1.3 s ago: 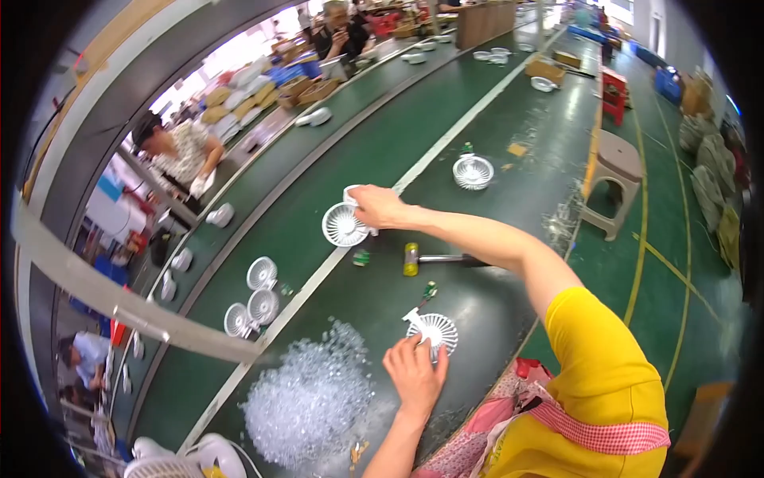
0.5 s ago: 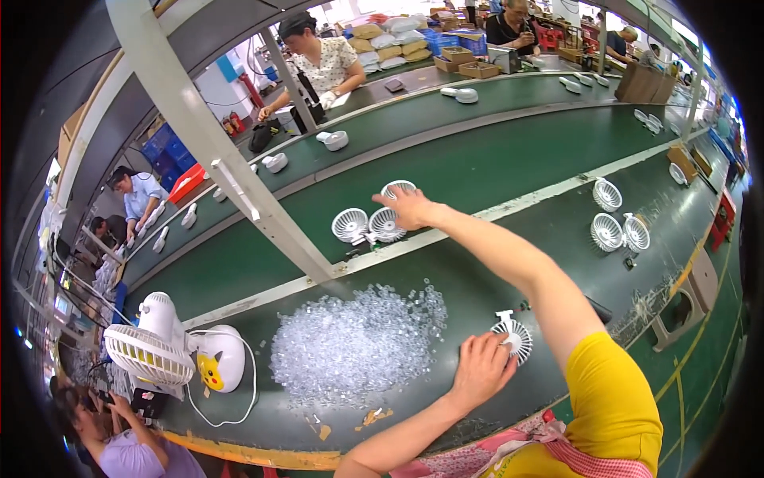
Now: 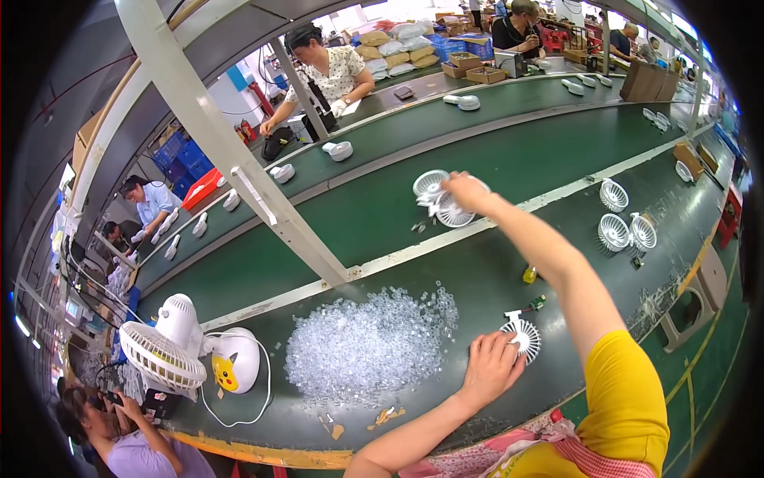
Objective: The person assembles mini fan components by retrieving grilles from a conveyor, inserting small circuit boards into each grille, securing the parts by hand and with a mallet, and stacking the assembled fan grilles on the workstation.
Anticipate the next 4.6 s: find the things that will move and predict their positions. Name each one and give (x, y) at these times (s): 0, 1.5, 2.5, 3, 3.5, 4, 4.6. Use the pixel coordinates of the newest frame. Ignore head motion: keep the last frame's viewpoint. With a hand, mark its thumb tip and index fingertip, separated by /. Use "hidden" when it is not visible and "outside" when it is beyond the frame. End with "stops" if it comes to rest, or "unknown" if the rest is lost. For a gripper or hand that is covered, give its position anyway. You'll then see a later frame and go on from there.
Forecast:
white fan grille: (519, 341) (543, 346) (536, 345) (538, 344) (548, 340) (543, 340) (556, 334)
white fan grille: (431, 186) (608, 212) stops
white fan grille: (454, 209) (613, 243) stops
white fan grille: (473, 191) (641, 215) stops
left hand: (521, 358)/(517, 344) (428, 281)/(425, 278) (480, 315)/(481, 303) (481, 315)/(480, 303) (491, 320)/(490, 304) (483, 317)/(482, 306) (484, 317)/(487, 307)
right hand: (456, 197)/(445, 188) (509, 313)/(506, 309) stops

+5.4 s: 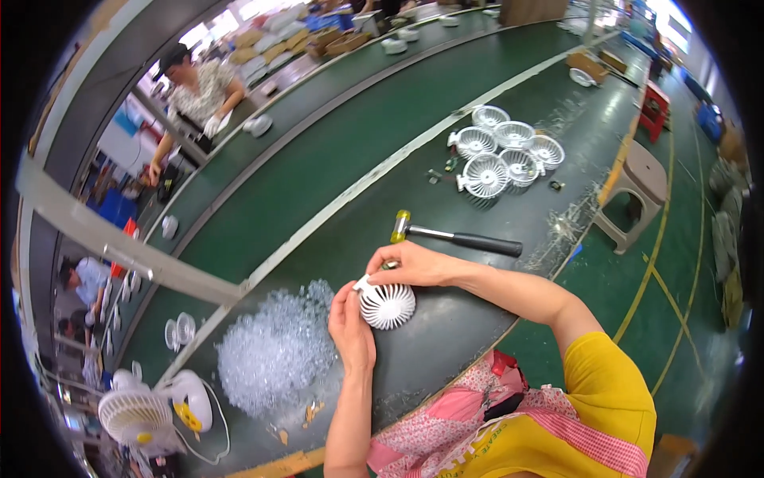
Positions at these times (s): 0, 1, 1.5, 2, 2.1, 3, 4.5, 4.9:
white fan grille: (387, 302) (511, 61) stops
white fan grille: (475, 143) (397, 161) (347, 291) (338, 294) (339, 293) (369, 302) (393, 296) (395, 304)
left hand: (349, 294)/(350, 281) (385, 292)/(369, 274) (383, 306)/(382, 295) (374, 303)/(371, 291) (374, 303)/(373, 291) (391, 298)/(382, 295) (412, 312)/(398, 292) (404, 306)/(394, 294)
right hand: (372, 283)/(371, 278) (426, 186)/(425, 182) (395, 286)/(378, 277) (384, 279)/(385, 283) (387, 279)/(389, 286) (395, 292)/(389, 289) (445, 238)/(433, 218) (445, 236)/(438, 220)

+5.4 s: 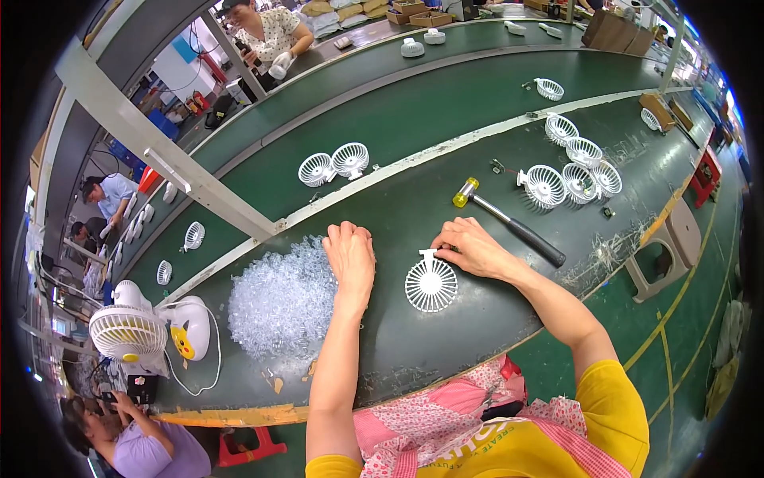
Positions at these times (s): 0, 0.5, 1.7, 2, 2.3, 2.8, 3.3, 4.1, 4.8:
white fan grille: (431, 284) (428, 279) (483, 85) stops
white fan grille: (315, 170) (315, 170) (315, 170) (394, 130) (461, 100) (532, 144) (397, 236) (382, 238) (405, 236)
white fan grille: (350, 159) (350, 159) (350, 159) (429, 122) (491, 112) (554, 149) stops
left hand: (369, 243)/(366, 236) (395, 247)/(397, 235) (428, 251)/(428, 239) (424, 254)/(429, 245) (422, 254)/(427, 246) (424, 258)/(423, 238) (419, 261)/(419, 234) (412, 254)/(413, 243) (417, 253)/(413, 243)
right hand: (440, 257)/(438, 252) (432, 252)/(427, 243) (443, 127)/(435, 107) (412, 148)/(404, 138) (467, 125)/(467, 118) (498, 178)/(494, 162) (437, 251)/(419, 228) (422, 270)/(426, 266) (438, 246)/(438, 243)

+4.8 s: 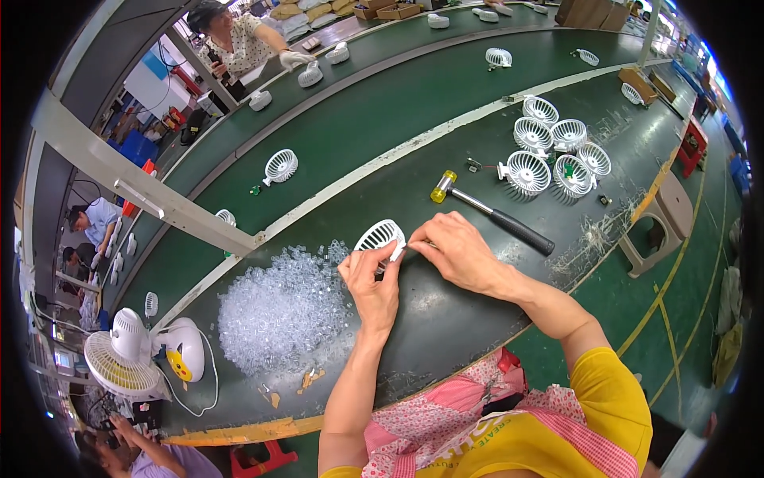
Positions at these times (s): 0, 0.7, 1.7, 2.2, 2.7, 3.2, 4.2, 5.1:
yellow-headed mallet: (492, 213) (492, 213) (483, 237) (493, 215) stops
white fan grille: (380, 244) (432, 279) (418, 272) (425, 280) (411, 280) (411, 283) (549, 61) (549, 61)
white fan grille: (281, 166) (281, 166) (281, 166) (281, 166) (281, 166) (281, 166) (419, 91) (441, 180)
white fan grille: (224, 220) (224, 220) (224, 220) (224, 220) (224, 220) (224, 220) (224, 220) (387, 206)
left hand: (398, 256)/(393, 247) (413, 263)/(402, 249) (424, 280)/(416, 263) (355, 263)/(352, 258) (369, 248)/(371, 238) (384, 251)/(387, 240) (424, 257)/(422, 246) (403, 256)/(393, 229)
right hand: (418, 248)/(419, 244) (429, 248)/(430, 245) (474, 243)/(468, 224) (431, 249)/(426, 242) (417, 248)/(411, 238) (415, 254)/(409, 244) (431, 108)/(425, 84) (419, 212)/(407, 199)

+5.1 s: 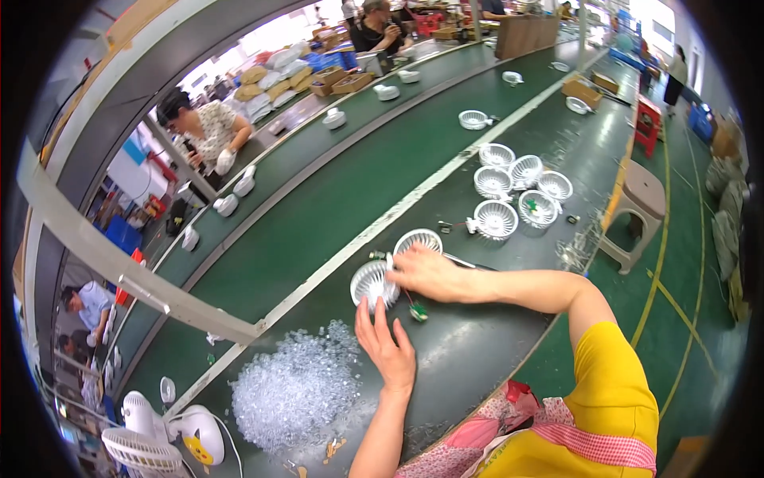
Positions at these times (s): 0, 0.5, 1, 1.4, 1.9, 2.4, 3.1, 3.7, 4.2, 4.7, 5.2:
yellow-headed mallet: (460, 262) (460, 262) (460, 262) (460, 262) (460, 262) (460, 262) (460, 262) (475, 262) (465, 283) (473, 269) (473, 269)
white fan grille: (418, 247) (459, 205) stops
white fan grille: (375, 286) (401, 312) (354, 328) (353, 329) (374, 333) (386, 344) (428, 331) (424, 333) (414, 348) (413, 350) (407, 352)
left hand: (397, 322)/(383, 300) (409, 331)/(405, 306) (385, 329)/(385, 311) (384, 328)/(381, 312) (404, 332)/(397, 324) (413, 338)/(404, 333) (429, 341)/(411, 323) (436, 345)/(415, 325) (422, 339)/(409, 325) (342, 316)/(340, 314) (358, 319)/(356, 319)
right hand: (404, 280)/(390, 270) (431, 278)/(426, 252) (399, 344)/(400, 338) (402, 331)/(401, 327) (415, 326)/(406, 319) (424, 333)/(419, 325) (423, 306)/(421, 300) (470, 267)/(466, 254) (455, 289)/(451, 277) (417, 308)/(413, 304) (413, 313)/(406, 306)

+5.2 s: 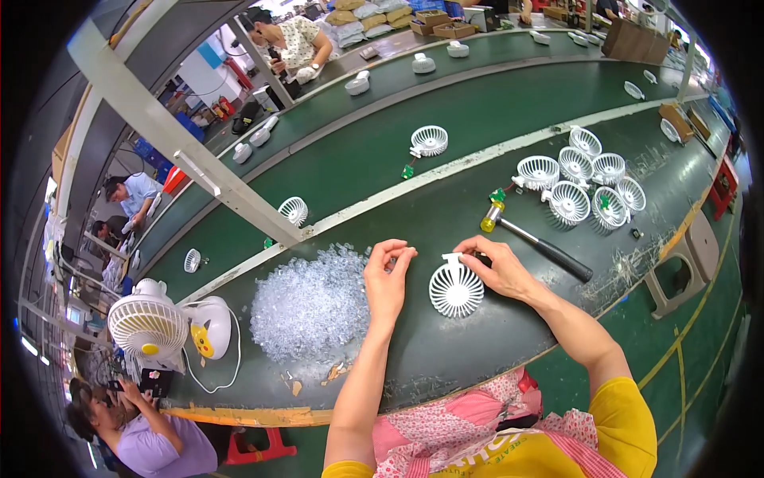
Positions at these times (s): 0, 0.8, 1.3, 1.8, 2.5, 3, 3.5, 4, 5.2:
white fan grille: (456, 289) (440, 292) (446, 303) (449, 282) (505, 124) (511, 111) stops
white fan grille: (429, 141) (429, 141) (429, 141) (429, 141) (429, 141) (388, 162) (458, 164) (472, 196) (472, 196)
white fan grille: (292, 212) (292, 212) (292, 212) (292, 212) (292, 212) (279, 218) (370, 258) (415, 277) (445, 257)
left hand: (408, 250)/(406, 249) (428, 263)/(432, 252) (419, 257)/(428, 238) (432, 253)/(435, 241) (456, 265)/(459, 254) (483, 261)/(481, 255) (477, 256)/(466, 230) (472, 285)/(477, 271) (443, 275)/(453, 264)
right hand: (463, 260)/(459, 251) (455, 263)/(451, 253) (453, 271)/(454, 262) (459, 239)/(459, 231) (498, 130)/(500, 130) (420, 162)/(414, 156) (501, 174)/(485, 164) (507, 258)/(494, 249) (459, 287)/(458, 272)

